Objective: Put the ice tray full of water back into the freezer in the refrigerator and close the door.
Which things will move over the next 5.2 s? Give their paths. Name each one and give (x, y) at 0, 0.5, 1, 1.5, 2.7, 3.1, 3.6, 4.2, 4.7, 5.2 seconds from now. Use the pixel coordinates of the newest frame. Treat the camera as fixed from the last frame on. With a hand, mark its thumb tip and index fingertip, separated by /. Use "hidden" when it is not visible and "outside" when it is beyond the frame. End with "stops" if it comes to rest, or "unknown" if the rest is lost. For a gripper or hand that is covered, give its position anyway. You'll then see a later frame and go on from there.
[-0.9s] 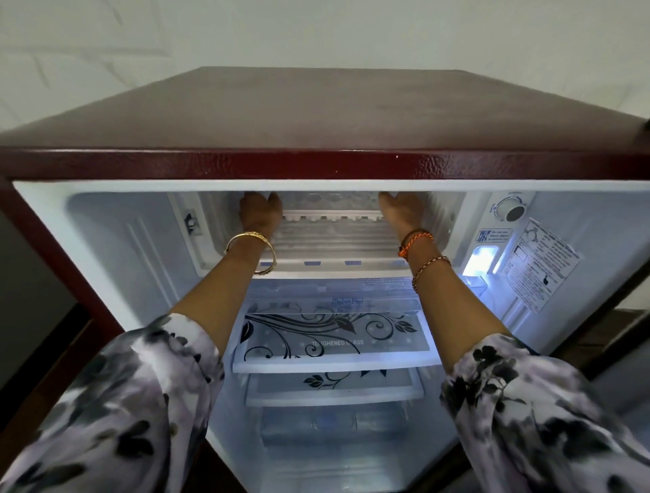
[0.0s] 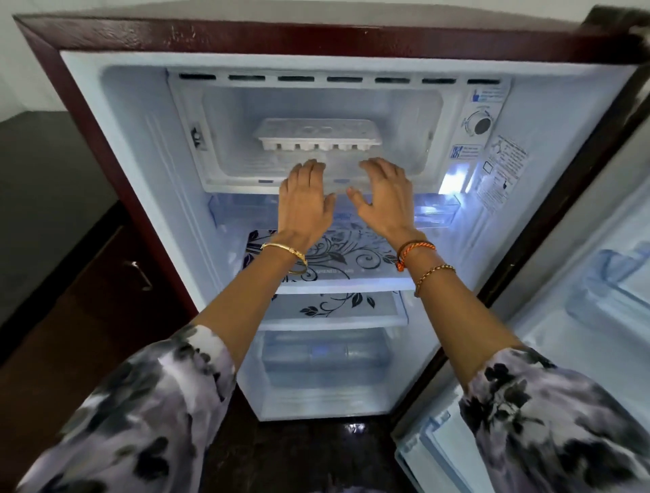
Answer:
maroon refrigerator door: (579, 335) (579, 335) (579, 335) (579, 335) hidden hidden hidden (348, 447) (307, 313) (298, 306)
left hand: (330, 189)/(318, 159) (375, 341)/(373, 320) outside unknown
right hand: (351, 185)/(364, 159) (445, 300)/(433, 299) outside unknown

